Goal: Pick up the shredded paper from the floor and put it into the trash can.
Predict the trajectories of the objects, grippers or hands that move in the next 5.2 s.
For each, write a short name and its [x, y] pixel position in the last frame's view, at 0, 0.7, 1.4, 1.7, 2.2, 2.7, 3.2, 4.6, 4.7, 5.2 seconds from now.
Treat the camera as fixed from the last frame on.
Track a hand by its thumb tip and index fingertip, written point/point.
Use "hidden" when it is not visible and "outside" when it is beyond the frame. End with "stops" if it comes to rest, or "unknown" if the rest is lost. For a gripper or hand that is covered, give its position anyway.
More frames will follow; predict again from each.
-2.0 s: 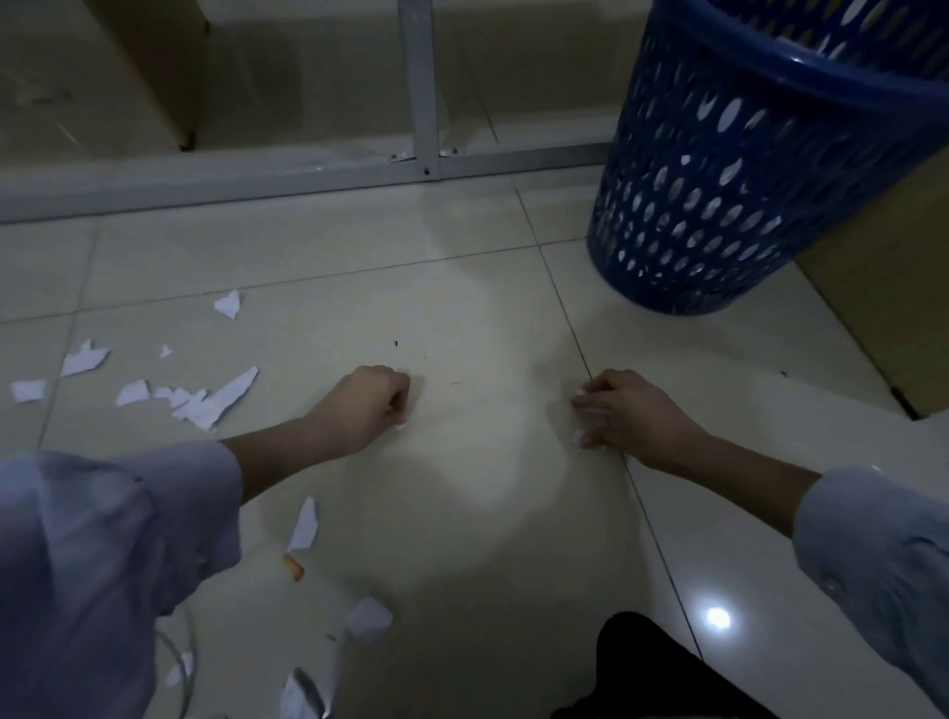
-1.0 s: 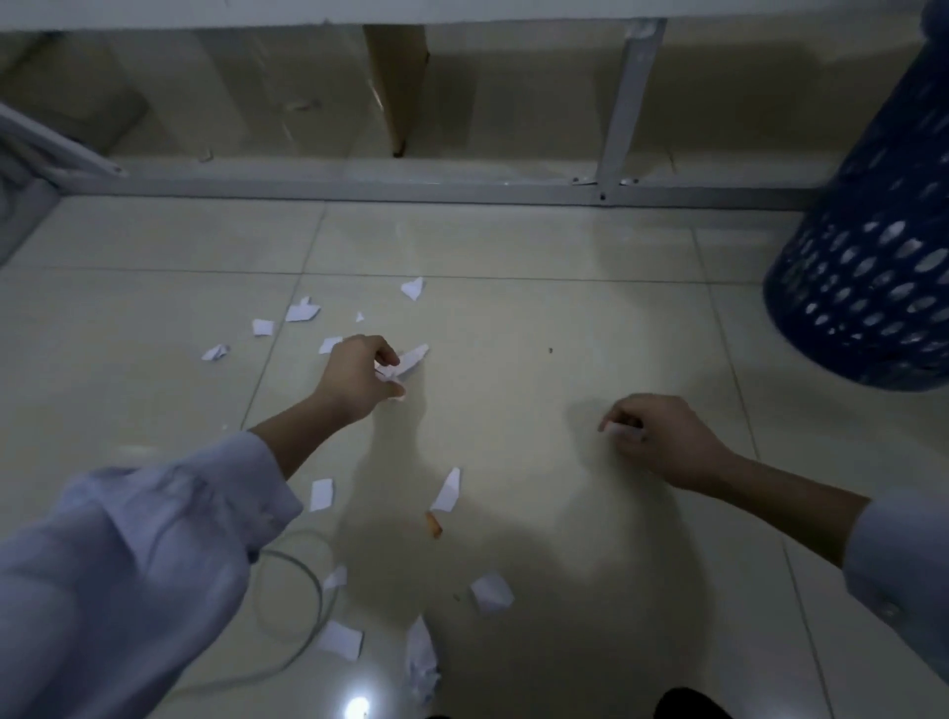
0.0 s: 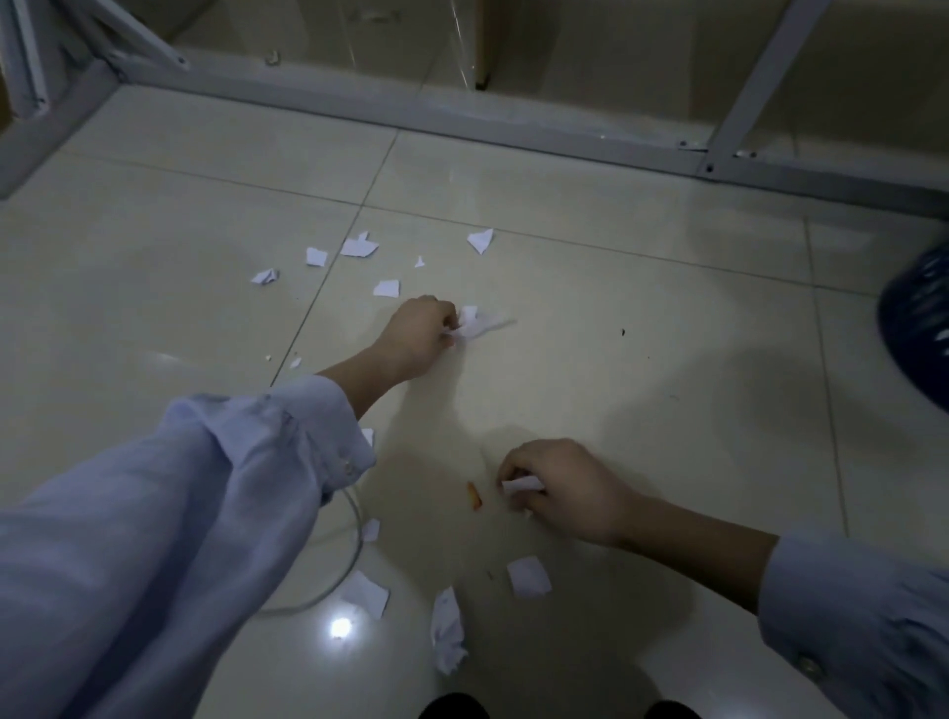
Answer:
long white paper strip: [477, 326] [449, 395] [373, 454] [382, 423] [391, 441] [500, 300] outside hidden hidden hidden
wide white paper scrap: [529, 577] [540, 607] hidden hidden hidden hidden hidden hidden hidden hidden
large crumpled paper scrap: [448, 630] [448, 630] [449, 657] [442, 662] [446, 658] [583, 405] outside hidden hidden hidden
left hand: [447, 335]/[443, 325] [410, 393]/[416, 388] [350, 449]/[351, 439] [362, 446]/[357, 427] [361, 448]/[359, 446] [487, 335]/[469, 342] outside outside outside outside
right hand: [511, 489]/[503, 482] [538, 587]/[523, 569] [448, 631]/[434, 632] [442, 632]/[432, 619] [462, 620]/[448, 627] [601, 406]/[608, 402] outside outside outside outside

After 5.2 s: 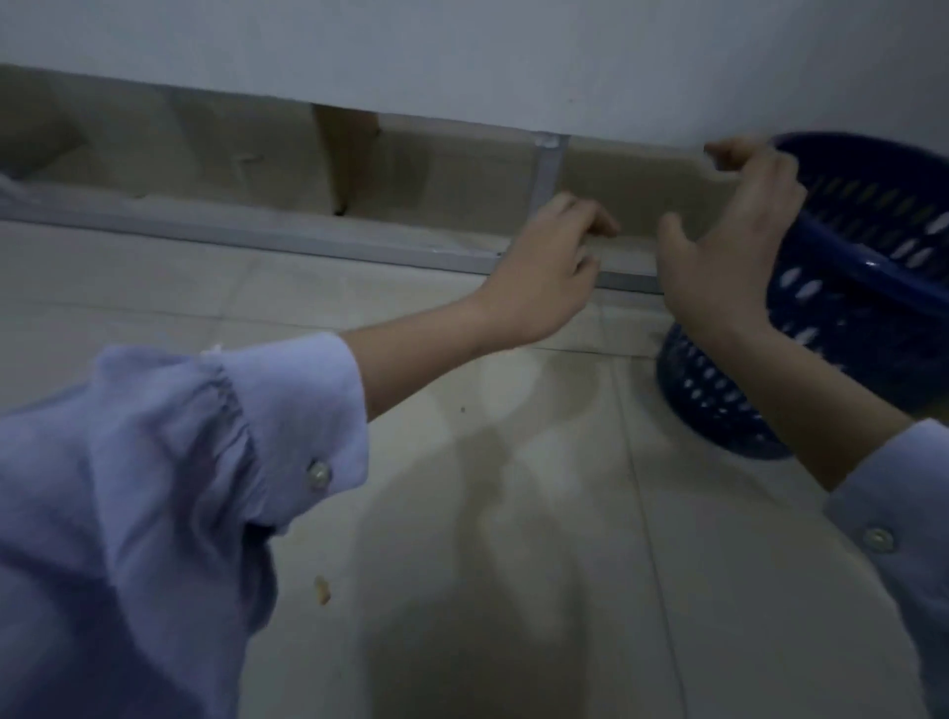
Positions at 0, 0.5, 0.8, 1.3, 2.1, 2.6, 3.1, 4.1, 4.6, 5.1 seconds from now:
four-sided white paper scrap: outside outside outside outside [144, 658] hidden hidden hidden hidden hidden
tiny white paper scrap: [244, 518] [244, 518] [244, 518] [237, 527] [225, 543] hidden hidden hidden hidden hidden
broad white paper scrap: hidden outside outside outside outside outside outside outside [31, 590] [139, 509]
small crumpled paper wad: hidden hidden outside outside outside outside outside [6, 690] hidden hidden
left hand: [587, 254]/[605, 232] [283, 563]/[283, 507] outside/[224, 614] [197, 709]/[198, 699] [143, 628]/[150, 622] [2, 711]/outside outside outside [5, 576]/[9, 577] [120, 499]/[128, 492]
right hand: [684, 217]/[712, 165] [346, 432]/[331, 382] [277, 521]/[265, 464] [272, 517]/[238, 518] [226, 536]/[214, 534] [60, 611]/[37, 597] [64, 627]/[33, 628] [42, 662]/[27, 667] [106, 631]/[101, 648] [319, 395]/[312, 394]

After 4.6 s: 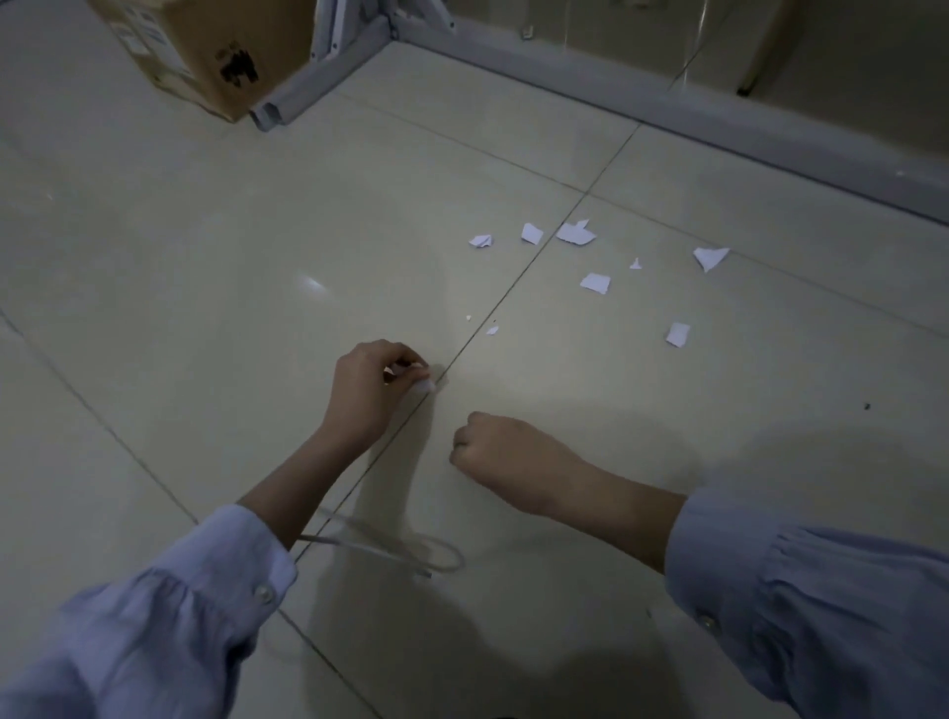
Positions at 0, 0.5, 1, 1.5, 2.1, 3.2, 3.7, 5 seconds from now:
triangular white paper scrap: [710, 258] [710, 258] [710, 258] [710, 258] [710, 258] [710, 258] [708, 260] [900, 247]
rectangular white paper scrap: [678, 335] [678, 333] [661, 342] [651, 350] hidden hidden hidden hidden
broad white paper scrap: [423, 385] [494, 354] [491, 347] [492, 337] [490, 276] [510, 268] [528, 261] hidden
left hand: [422, 370]/[423, 372] [494, 342]/[499, 339] [484, 333]/[489, 333] [488, 325]/[491, 311] [492, 269]/[487, 245] [518, 256]/[525, 220] [536, 246]/[530, 241] [668, 213]/[673, 219]
right hand: [476, 452]/[465, 461] [702, 319]/[684, 313] [683, 333]/[671, 339] [670, 346]/[652, 337] [620, 276]/[599, 270] [597, 280]/[602, 284] [704, 253]/[709, 256] [892, 244]/[881, 236]

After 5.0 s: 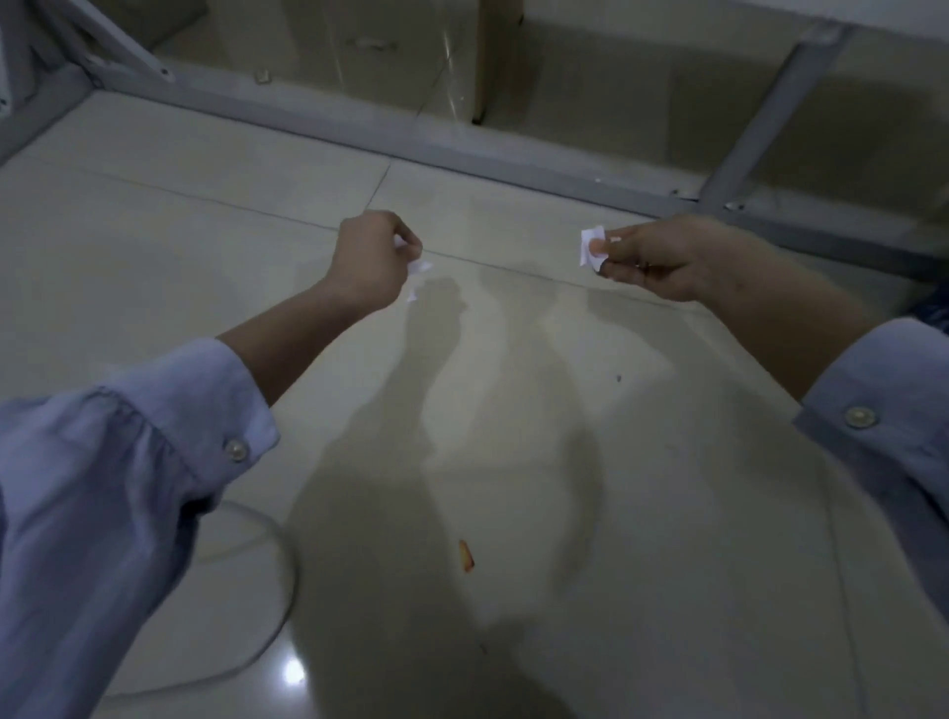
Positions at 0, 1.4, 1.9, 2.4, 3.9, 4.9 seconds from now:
left hand: [406, 249]/[414, 253] outside outside [652, 149]/[627, 146] [263, 377]/[238, 364] [299, 331]/[291, 332]
right hand: [587, 246]/[579, 240] outside unknown

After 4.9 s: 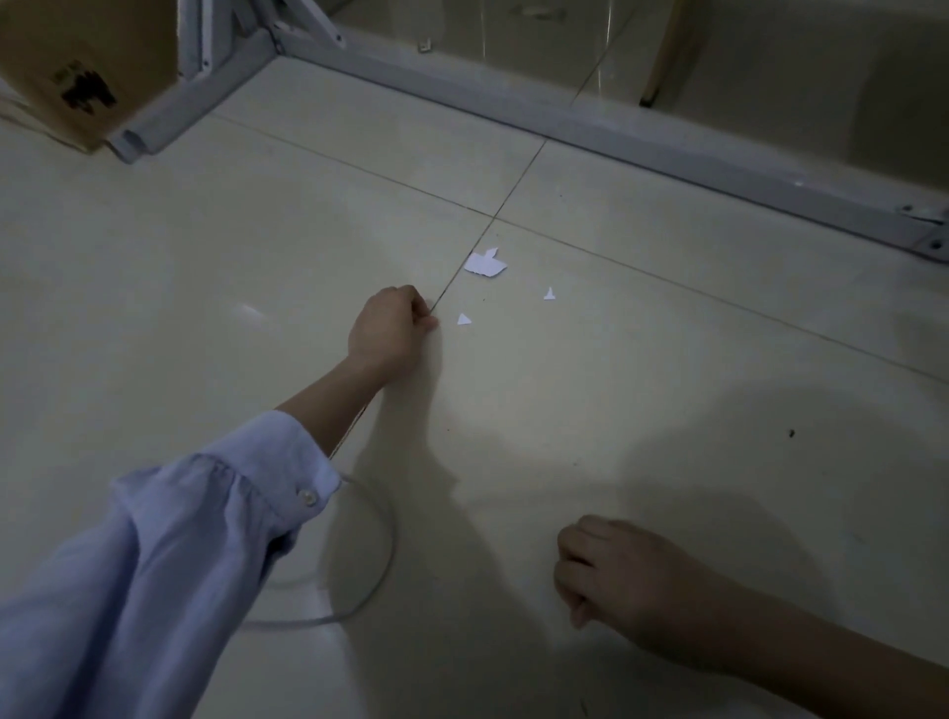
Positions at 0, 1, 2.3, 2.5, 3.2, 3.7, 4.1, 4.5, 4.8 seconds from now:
notched white paper scrap: [485, 264] [483, 260] [537, 260] [544, 262] [534, 287] [585, 276] [565, 295] [574, 302] [640, 288]
left hand: [428, 315]/[419, 315] [459, 320]/[471, 302] [381, 346]/[359, 343] [386, 346]/[367, 334] [360, 308]/[359, 327] [327, 298]/[341, 294] [379, 337]/[357, 345] [386, 327]/[372, 329] [381, 318]/[365, 333]
right hand: [569, 619]/[591, 609] [477, 273]/[495, 234] [535, 261]/[549, 269] [540, 264]/[552, 265] [534, 286]/[531, 283] [580, 289]/[584, 290] [553, 311]/[574, 300] [564, 313]/[588, 312] [629, 302]/[670, 311]

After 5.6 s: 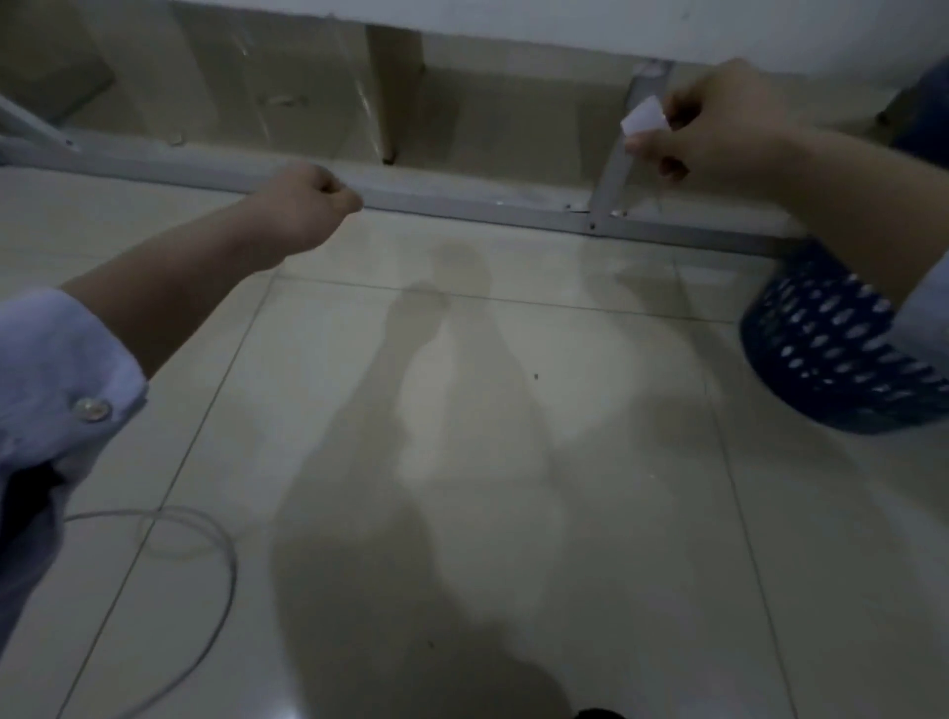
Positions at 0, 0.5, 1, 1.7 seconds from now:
notched white paper scrap: [645, 119] [940, 118] outside hidden
left hand: [359, 196]/[346, 212] outside outside outside
right hand: [629, 132]/[647, 138] outside outside outside

